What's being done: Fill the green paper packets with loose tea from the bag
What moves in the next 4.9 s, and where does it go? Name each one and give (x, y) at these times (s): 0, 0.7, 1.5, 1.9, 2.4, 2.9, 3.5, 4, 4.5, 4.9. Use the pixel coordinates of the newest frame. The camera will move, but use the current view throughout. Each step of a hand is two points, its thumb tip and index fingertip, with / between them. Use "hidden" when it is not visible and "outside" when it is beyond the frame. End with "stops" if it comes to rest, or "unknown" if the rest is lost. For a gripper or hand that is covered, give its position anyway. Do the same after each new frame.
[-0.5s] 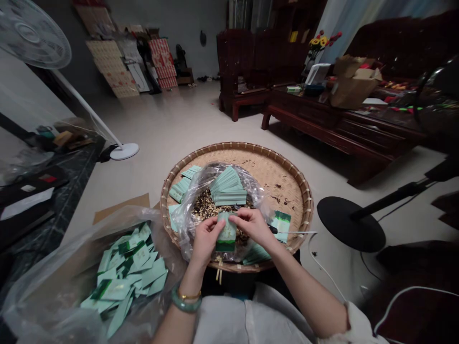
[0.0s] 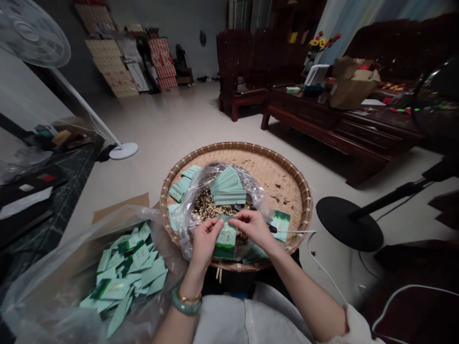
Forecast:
green paper tea packet: (225, 238) (227, 234) (224, 233) (227, 239) (227, 215) (226, 215) (226, 215) (226, 215) (217, 208) (240, 221)
black handheld heat sealer: (270, 228) (253, 219) (251, 209) (240, 217) (246, 204) (249, 207) (250, 206) (250, 205) (255, 213) (264, 227)
left hand: (225, 221)/(225, 222) (236, 230)/(237, 228) (234, 229)/(233, 227) (238, 234)/(236, 232) (222, 223)/(223, 229) (221, 222)/(222, 227) (221, 222)/(221, 228) (220, 223)/(220, 230) (213, 217)/(214, 223) (230, 227)/(230, 233)
right hand: (227, 221)/(231, 224) (240, 213)/(238, 213) (255, 220)/(249, 208) (243, 223)/(237, 217) (246, 208)/(242, 204) (249, 211)/(245, 204) (249, 211)/(246, 205) (250, 212)/(247, 206) (257, 219)/(254, 210) (252, 203)/(246, 204)

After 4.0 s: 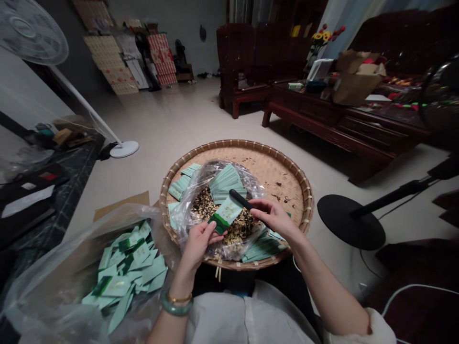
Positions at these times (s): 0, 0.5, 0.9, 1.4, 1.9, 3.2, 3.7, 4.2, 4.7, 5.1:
green paper tea packet: (225, 214) (216, 207) (239, 221) (143, 217) hidden hidden hidden hidden hidden hidden
black handheld heat sealer: (249, 205) (253, 213) (261, 228) stops
green paper tea packet: hidden hidden hidden hidden (229, 202) (228, 222) (227, 224) (231, 226) (233, 229) (224, 230)
left hand: (219, 222)/(219, 229) (212, 217)/(213, 222) (229, 227)/(229, 232) (180, 224)/(182, 216) (212, 221)/(209, 213) (224, 226)/(219, 223) (222, 225)/(221, 222) (220, 225)/(224, 220) (228, 240)/(232, 218) (226, 236)/(225, 220)
right hand: (249, 211)/(247, 205) (257, 218)/(253, 209) (251, 202)/(246, 203) (255, 190)/(249, 190) (246, 199)/(245, 198) (243, 219)/(242, 202) (243, 216)/(242, 217) (238, 225)/(233, 225) (235, 229)/(236, 242) (237, 219)/(229, 223)

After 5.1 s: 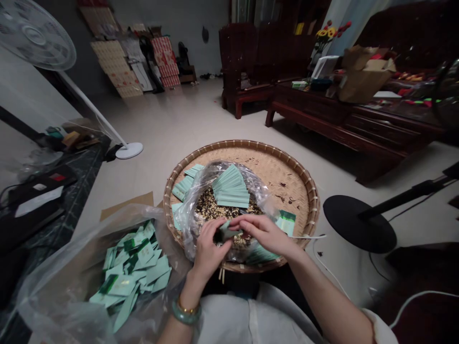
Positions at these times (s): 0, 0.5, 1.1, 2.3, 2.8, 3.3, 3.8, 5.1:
green paper tea packet: (227, 231) (204, 223) (202, 222) (205, 221) (223, 218) (226, 221) (223, 218) (220, 218)
left hand: (229, 237)/(228, 221) (211, 230)/(199, 217) (210, 229)/(198, 216) (213, 227)/(201, 212) (225, 224)/(223, 208) (228, 226)/(227, 209) (226, 224)/(219, 208) (224, 223)/(215, 206)
right hand: (241, 220)/(233, 225) (230, 214)/(226, 214) (223, 216)/(210, 211) (225, 219)/(219, 217) (246, 216)/(238, 219) (242, 212)/(234, 215) (229, 199)/(220, 198) (235, 206)/(231, 206)

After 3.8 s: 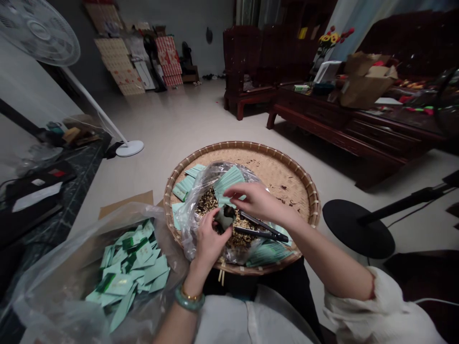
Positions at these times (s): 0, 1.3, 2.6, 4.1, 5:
green paper tea packet: (224, 219) (222, 219) (222, 220) (209, 219) (219, 218)
left hand: (228, 225)/(221, 209) (225, 225)/(217, 207) (225, 226)/(219, 209) (217, 222)/(205, 206) (223, 223)/(214, 205)
right hand: (232, 200)/(223, 199) (238, 208)/(233, 208) (232, 224)/(227, 220) (230, 222)/(224, 220) (230, 206)/(219, 201)

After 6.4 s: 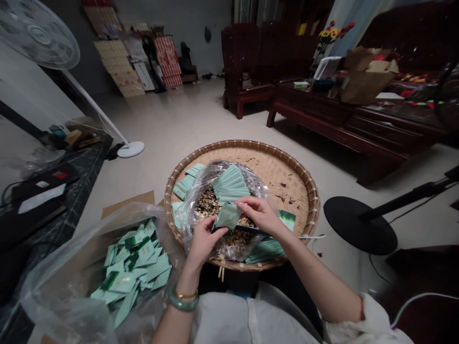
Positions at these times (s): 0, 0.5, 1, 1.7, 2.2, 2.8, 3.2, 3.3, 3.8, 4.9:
green paper tea packet: (227, 218) (222, 227) (222, 221) (221, 220) (217, 217) (216, 217) (209, 214) (208, 213) (210, 223) (209, 237)
left hand: (228, 229)/(225, 218) (224, 229)/(223, 222) (219, 227)/(213, 218) (221, 220)/(223, 204) (218, 216)/(218, 201) (218, 217)/(216, 205) (211, 213)/(205, 204) (209, 212)/(201, 204) (204, 221)/(202, 212) (195, 221)/(212, 227)
right hand: (237, 206)/(232, 208) (241, 236)/(227, 237) (241, 221)/(234, 222) (236, 210)/(235, 213) (235, 212)/(233, 210) (236, 210)/(235, 210) (236, 209)/(235, 206) (237, 208)/(235, 206) (236, 213)/(229, 209) (221, 245)/(217, 248)

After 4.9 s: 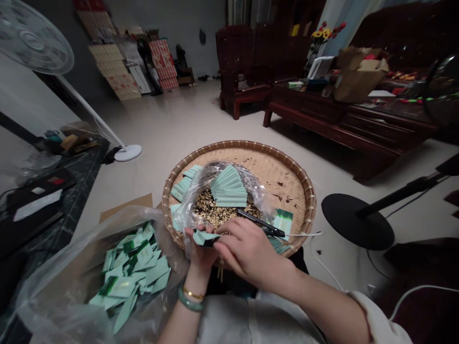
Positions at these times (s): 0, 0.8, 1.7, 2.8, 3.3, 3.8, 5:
black handheld heat sealer: (263, 226) (263, 226) (263, 226) hidden hidden hidden (253, 207)
green paper tea packet: (206, 238) (220, 218) (216, 222) (229, 221) (233, 209) (235, 212) (226, 224)
left hand: (193, 223)/(209, 227) (205, 212)/(213, 210) (203, 218)/(211, 211) (220, 216)/(222, 217) (263, 277)/(258, 253) unknown
right hand: (217, 245)/(213, 248) (231, 208)/(231, 214) (233, 207)/(231, 208) (230, 203)/(239, 214) (241, 193)/(251, 205) (241, 193)/(249, 205) (252, 218)/(247, 204)

